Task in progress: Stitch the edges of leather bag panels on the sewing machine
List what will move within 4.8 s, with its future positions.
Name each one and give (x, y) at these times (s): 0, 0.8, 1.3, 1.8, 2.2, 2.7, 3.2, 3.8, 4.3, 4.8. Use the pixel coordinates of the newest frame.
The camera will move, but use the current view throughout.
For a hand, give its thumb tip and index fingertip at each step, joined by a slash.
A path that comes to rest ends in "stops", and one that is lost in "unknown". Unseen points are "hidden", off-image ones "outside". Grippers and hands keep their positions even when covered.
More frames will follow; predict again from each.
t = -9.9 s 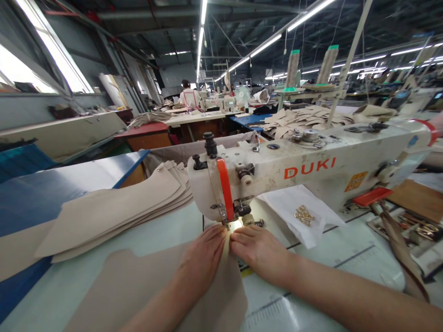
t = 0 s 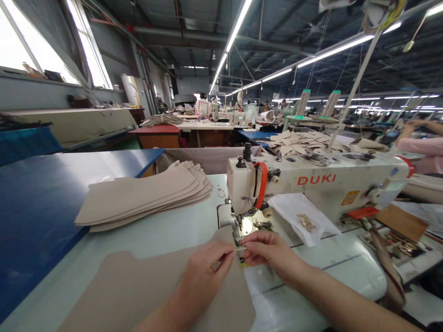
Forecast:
small beige leather strip: (239, 249) (240, 250) (240, 252) (230, 248) (232, 251) (234, 247) (233, 249) (233, 249) (238, 250) (233, 245)
small gold metal ring: (242, 247) (243, 247) (243, 248) (233, 247) (230, 253) (230, 248) (229, 251) (230, 251) (233, 251) (228, 246)
left hand: (231, 254)/(238, 255) (238, 253)/(237, 258) (240, 254)/(235, 259) (236, 247)/(233, 247) (231, 254)/(228, 257) (234, 251)/(225, 253) (233, 251)/(226, 251) (231, 253)/(226, 253) (222, 249)/(225, 237) (225, 261)/(229, 241)
right hand: (243, 244)/(241, 244) (245, 252)/(245, 250) (243, 252)/(243, 251) (234, 245)/(236, 245) (231, 263)/(233, 253) (237, 248)/(241, 253) (235, 249)/(238, 250) (237, 251)/(235, 253) (245, 251)/(243, 255) (240, 250)/(238, 249)

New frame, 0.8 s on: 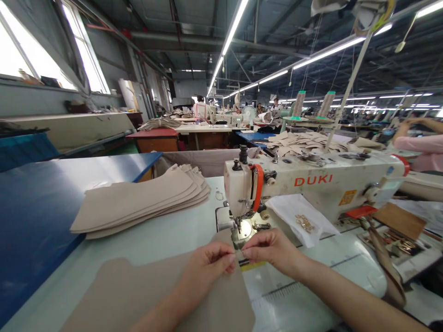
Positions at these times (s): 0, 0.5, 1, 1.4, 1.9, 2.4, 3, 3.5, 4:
small beige leather strip: (239, 254) (239, 255) (228, 252) (231, 255) (233, 251) (232, 253) (232, 253) (237, 254) (232, 249)
small gold metal ring: (242, 251) (242, 252) (232, 251) (229, 256) (229, 252) (228, 254) (229, 254) (232, 255) (227, 250)
left hand: (237, 256)/(237, 261) (239, 258)/(234, 263) (235, 250)/(232, 250) (230, 258)/(228, 260) (233, 254)/(224, 257) (232, 255)/(225, 255) (230, 257)/(225, 257) (221, 253)/(224, 241) (224, 266)/(228, 244)
right hand: (244, 256)/(244, 253) (241, 256)/(242, 254) (233, 249)/(235, 249) (230, 267)/(232, 257) (236, 252)/(240, 257) (234, 253)/(237, 254) (236, 254)/(234, 257) (244, 254)/(242, 259) (240, 254)/(237, 253)

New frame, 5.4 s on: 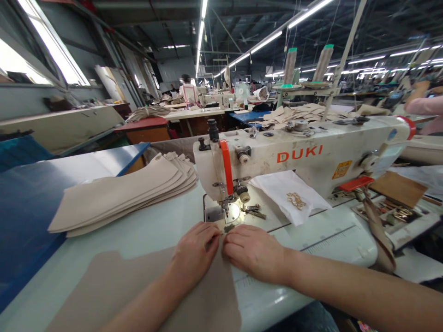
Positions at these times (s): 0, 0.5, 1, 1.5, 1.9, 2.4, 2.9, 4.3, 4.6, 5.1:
beige leather panel: (152, 288) (151, 280) (153, 278) (154, 279) (153, 280) (151, 280) (148, 285) (167, 251) (166, 261) (165, 264)
small beige leather strip: (221, 235) (222, 235) (223, 235) (222, 234) (222, 234) (221, 234) (221, 232) (226, 211) stops
left hand: (218, 234)/(222, 240) (219, 233)/(223, 239) (219, 232)/(223, 237) (220, 233)/(224, 238) (220, 233)/(224, 238) (220, 233)/(223, 238) (219, 236)/(224, 238) (223, 213)/(228, 215) (222, 219)/(229, 217) (222, 220)/(229, 217)
right hand: (226, 258)/(229, 256) (226, 260)/(230, 261) (226, 261)/(230, 261) (226, 256)/(226, 255) (226, 254)/(225, 253) (226, 253)/(225, 253) (225, 255)/(226, 253) (231, 229)/(230, 228) stops

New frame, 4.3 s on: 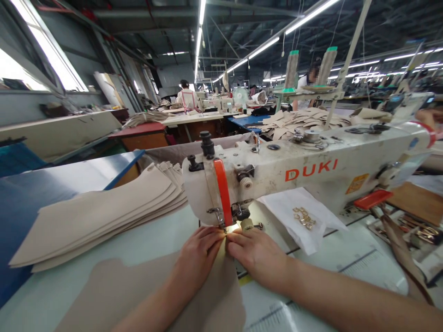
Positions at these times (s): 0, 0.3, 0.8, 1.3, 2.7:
beige leather panel: (154, 291) (151, 307) (150, 311) (150, 307) (153, 298)

